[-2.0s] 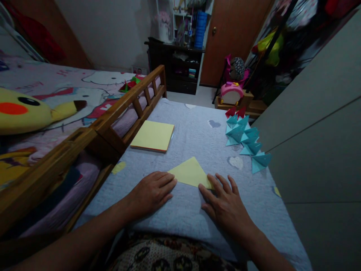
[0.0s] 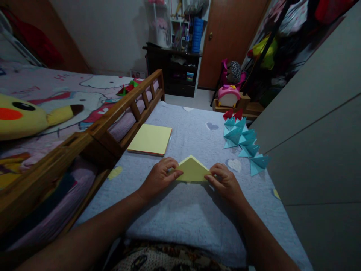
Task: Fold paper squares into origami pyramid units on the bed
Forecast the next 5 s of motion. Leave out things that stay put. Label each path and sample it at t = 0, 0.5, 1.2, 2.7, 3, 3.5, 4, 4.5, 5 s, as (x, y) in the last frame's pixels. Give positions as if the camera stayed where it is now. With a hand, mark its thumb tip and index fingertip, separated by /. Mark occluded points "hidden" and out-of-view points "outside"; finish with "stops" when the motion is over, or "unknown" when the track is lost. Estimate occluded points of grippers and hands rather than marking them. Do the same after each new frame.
left hand: (181, 170)/(177, 175) (178, 174)/(182, 162) (180, 172)/(175, 150) (182, 184)/(188, 185) (181, 175)/(185, 168) (180, 172)/(186, 168) (185, 177)/(185, 169) (191, 191)/(196, 175) (191, 192)/(195, 173)
right hand: (207, 175)/(207, 181) (210, 176)/(206, 163) (212, 172)/(207, 169) (203, 188)/(197, 187) (205, 178)/(203, 182) (206, 176)/(200, 175) stops

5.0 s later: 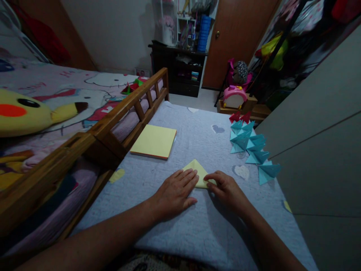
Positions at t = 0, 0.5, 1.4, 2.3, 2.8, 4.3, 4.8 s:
yellow origami paper sheet: (197, 173) (199, 174) (199, 176) (198, 177) (196, 181) (192, 187) (192, 186)
left hand: (195, 199)/(199, 179) (196, 193)/(198, 177) (195, 184)/(197, 175) (192, 182)/(194, 175) (196, 174)/(191, 180) (197, 169)/(193, 173) (196, 168)/(193, 173)
right hand: (209, 183)/(204, 181) (208, 183)/(203, 180) (210, 181)/(205, 178) (204, 173)/(203, 170) (203, 176)/(200, 176) (199, 175)/(203, 184) (200, 175)/(202, 182)

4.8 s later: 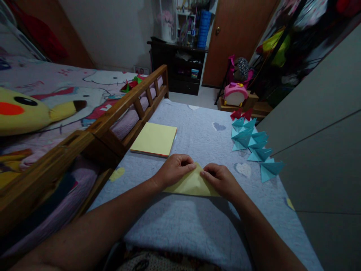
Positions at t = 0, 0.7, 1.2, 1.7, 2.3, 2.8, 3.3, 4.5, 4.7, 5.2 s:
yellow origami paper sheet: (193, 184) (194, 177) (195, 177) (198, 173) (195, 171) (193, 173) (196, 173) (199, 176) (198, 171) (198, 175)
left hand: (197, 166)/(194, 171) (198, 160)/(198, 165) (198, 162)/(196, 164) (195, 164)/(196, 162) (185, 204)/(191, 185) (169, 194)/(170, 185) (179, 199)/(183, 188) (180, 200)/(185, 187) (189, 206)/(196, 187) (176, 201)/(181, 188)
right hand: (201, 173)/(204, 180) (204, 175)/(196, 176) (204, 185)/(200, 189) (204, 189)/(199, 192) (204, 193)/(193, 188) (193, 200)/(187, 186) (194, 206)/(189, 186) (228, 199)/(224, 187) (203, 202)/(197, 187) (209, 204)/(204, 190)

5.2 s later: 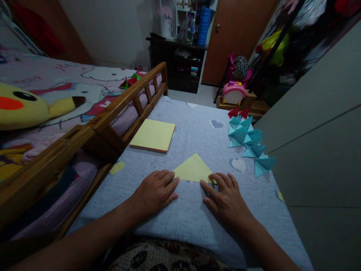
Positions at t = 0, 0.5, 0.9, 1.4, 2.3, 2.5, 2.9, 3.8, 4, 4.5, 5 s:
yellow origami paper sheet: (195, 169) (196, 170) (194, 170) (195, 172) (196, 175) (195, 178) (193, 175) (195, 168) stops
left hand: (174, 194)/(178, 182) (167, 188)/(172, 181) (175, 178)/(177, 169) (173, 177)/(176, 179) (177, 189)/(187, 186) (182, 191)/(185, 192) (177, 187)/(185, 186) (179, 169)/(180, 165) (180, 168)/(181, 166) (180, 171)/(183, 166) (182, 178)/(188, 172)
right hand: (205, 196)/(200, 184) (230, 193)/(226, 187) (208, 179)/(207, 170) (218, 174)/(213, 178) (215, 191)/(208, 192) (215, 202)/(203, 191) (212, 200)/(198, 186) (210, 169)/(209, 158) (209, 170)/(205, 167) stops

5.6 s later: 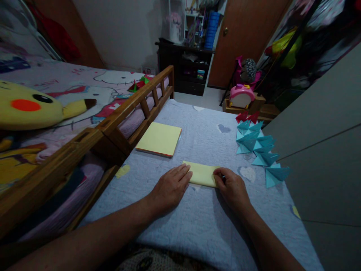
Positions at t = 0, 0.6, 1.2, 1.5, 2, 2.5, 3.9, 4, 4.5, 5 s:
left hand: (188, 182)/(192, 174) (187, 183)/(193, 174) (191, 192)/(197, 176) (191, 192)/(196, 177) (191, 191)/(196, 177) (190, 191)/(196, 177) (190, 192)/(195, 177) (190, 194)/(196, 178) (192, 203)/(198, 178) (192, 202)/(198, 178)
right hand: (217, 176)/(213, 176) (217, 176)/(213, 175) (218, 176)/(214, 175) (218, 178)/(213, 179) (218, 180)/(212, 179) (219, 180)/(213, 179) (219, 180)/(213, 179) (218, 180)/(213, 178) (211, 186)/(210, 174) (211, 186)/(211, 173)

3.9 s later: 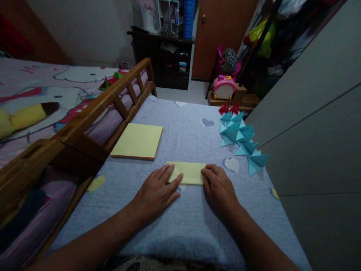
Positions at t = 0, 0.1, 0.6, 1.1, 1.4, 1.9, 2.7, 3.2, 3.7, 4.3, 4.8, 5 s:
left hand: (177, 192)/(181, 176) (177, 194)/(182, 177) (179, 203)/(184, 177) (179, 201)/(184, 177) (179, 203)/(183, 176) (180, 206)/(182, 176) (174, 210)/(182, 182) (161, 200)/(165, 184) (172, 203)/(178, 186) (167, 201)/(173, 188) (165, 200)/(172, 189) (171, 202)/(178, 187)
right hand: (204, 175)/(199, 175) (204, 175)/(199, 174) (197, 183)/(196, 170) (198, 182)/(196, 170) (198, 183)/(197, 170) (194, 179)/(200, 179) (185, 179)/(197, 174) (179, 179)/(196, 172) (181, 180)/(195, 172) (204, 180)/(205, 175) (214, 178)/(214, 166) (204, 181)/(198, 170)

